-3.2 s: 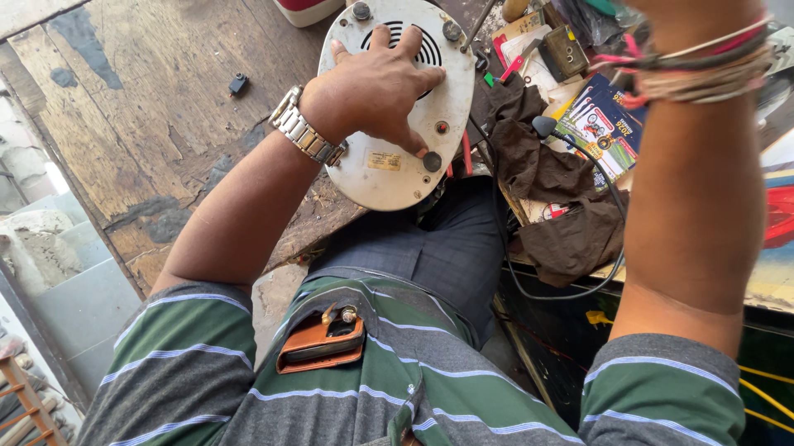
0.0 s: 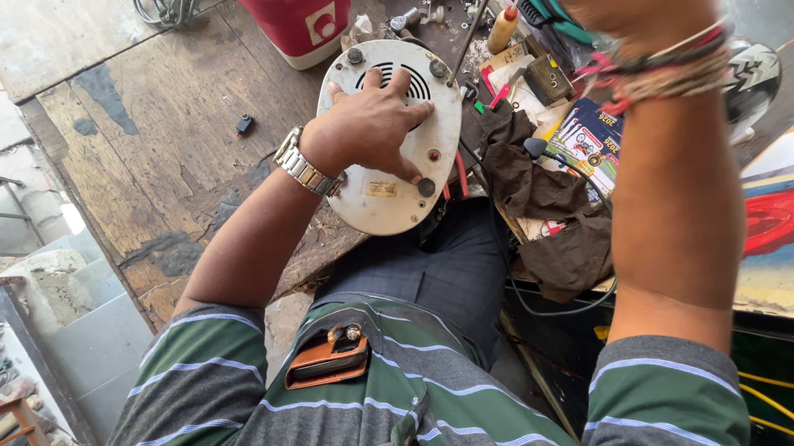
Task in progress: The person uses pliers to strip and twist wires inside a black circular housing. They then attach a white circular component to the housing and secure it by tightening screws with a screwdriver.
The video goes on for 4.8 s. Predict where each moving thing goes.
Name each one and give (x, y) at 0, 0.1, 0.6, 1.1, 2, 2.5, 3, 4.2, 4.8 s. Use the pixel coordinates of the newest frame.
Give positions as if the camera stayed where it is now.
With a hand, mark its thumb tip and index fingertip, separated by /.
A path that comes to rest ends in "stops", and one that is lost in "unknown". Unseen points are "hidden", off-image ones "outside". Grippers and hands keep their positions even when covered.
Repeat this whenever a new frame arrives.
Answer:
white oval appliance base: (390, 136) (391, 136) (393, 134) (394, 131) (385, 152) (381, 185) (392, 161) (387, 183) (391, 164)
orange-handled screwdriver: hidden hidden hidden hidden (366, 121) (344, 133) (348, 120) (335, 130) (334, 120)
left hand: (413, 191)/(430, 108) (414, 190)/(431, 108) (413, 177)/(423, 106) (351, 210)/(314, 132) (358, 213)/(360, 175) (355, 214)/(356, 178) (353, 216)/(353, 184) (356, 219)/(355, 187) (354, 224)/(353, 192)

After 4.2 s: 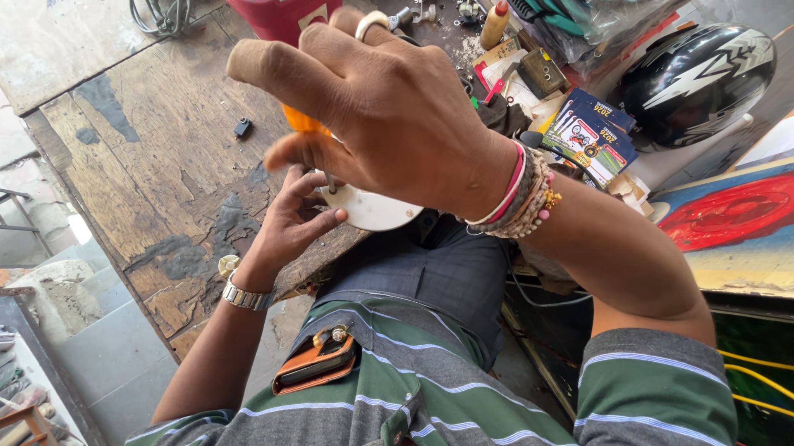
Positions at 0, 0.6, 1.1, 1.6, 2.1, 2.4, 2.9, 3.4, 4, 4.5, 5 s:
white oval appliance base: (376, 180) (379, 160) (375, 175) (374, 159) (375, 161) (374, 162) (375, 159) (372, 157) (375, 152) (374, 142) (382, 101)
orange-handled screwdriver: (306, 121) (304, 111) (312, 115) (321, 109) (303, 115) (299, 115) (308, 109) (301, 107) (298, 112) (295, 132) (268, 143)
left hand: (346, 215)/(344, 184) (344, 220)/(343, 189) (346, 215)/(327, 156) (342, 204)/(324, 150) (343, 202)/(332, 157) (341, 203)/(331, 153) (338, 202)/(326, 151) (336, 202)/(325, 153) (337, 207)/(329, 155) (334, 206)/(332, 158) (346, 193)/(353, 169)
right hand: (286, 146)/(249, 67) (302, 144)/(250, 88) (299, 143)/(263, 67) (310, 135)/(278, 70) (304, 144)/(254, 77) (286, 142)/(249, 80) (293, 141)/(247, 74) (289, 143)/(248, 67) (303, 138)/(255, 77) (305, 154)/(248, 113) (267, 166)/(241, 83)

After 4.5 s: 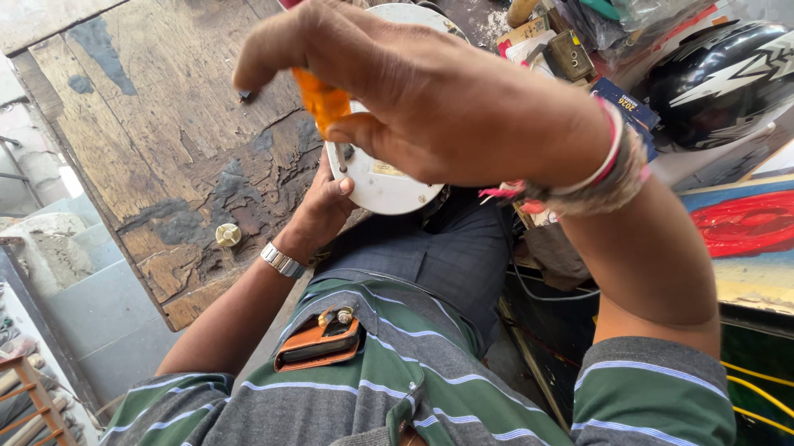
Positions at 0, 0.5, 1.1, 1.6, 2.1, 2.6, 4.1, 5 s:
white oval appliance base: (393, 118) (405, 74) (395, 134) (395, 134) (401, 105) (395, 138) (375, 149) (403, 109)
orange-handled screwdriver: (325, 102) (293, 112) (329, 63) (335, 73) (306, 126) (332, 95) (352, 92) (535, 103)
left hand: (348, 184)/(347, 132) (361, 170)/(367, 145) (350, 182)/(348, 131) (353, 181)/(350, 131) (352, 176)/(361, 142) (353, 182)/(350, 136) (360, 179)/(349, 126) (362, 130)/(350, 81)
right hand: (332, 126)/(278, 75) (289, 137)/(269, 39) (307, 101)/(266, 30) (330, 102)/(283, 37) (308, 149)/(247, 102) (334, 127)/(282, 76) (336, 119)/(347, 46) (538, 111)/(559, 112)

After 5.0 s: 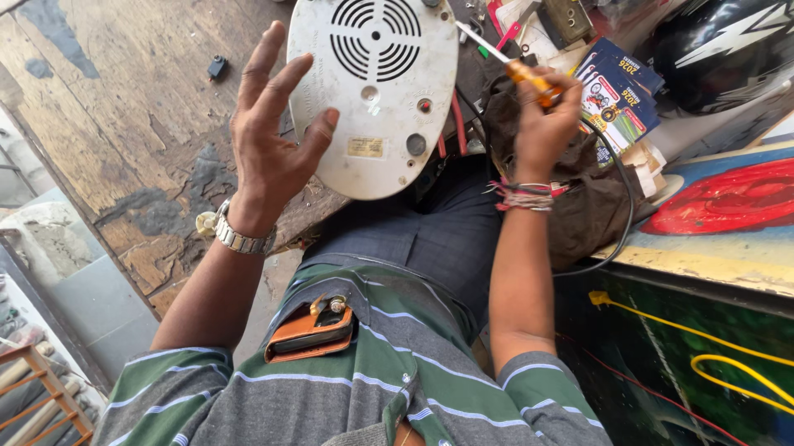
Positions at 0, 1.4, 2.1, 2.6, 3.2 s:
orange-handled screwdriver: (519, 71) (469, 90) (469, 90) hidden hidden
left hand: (329, 113)/(310, 59) (390, 91)/(392, 60) (307, 38)/outside (317, 47)/outside (318, 47)/outside
right hand: (523, 79)/(546, 79) (491, 17)/(490, 9) outside outside outside

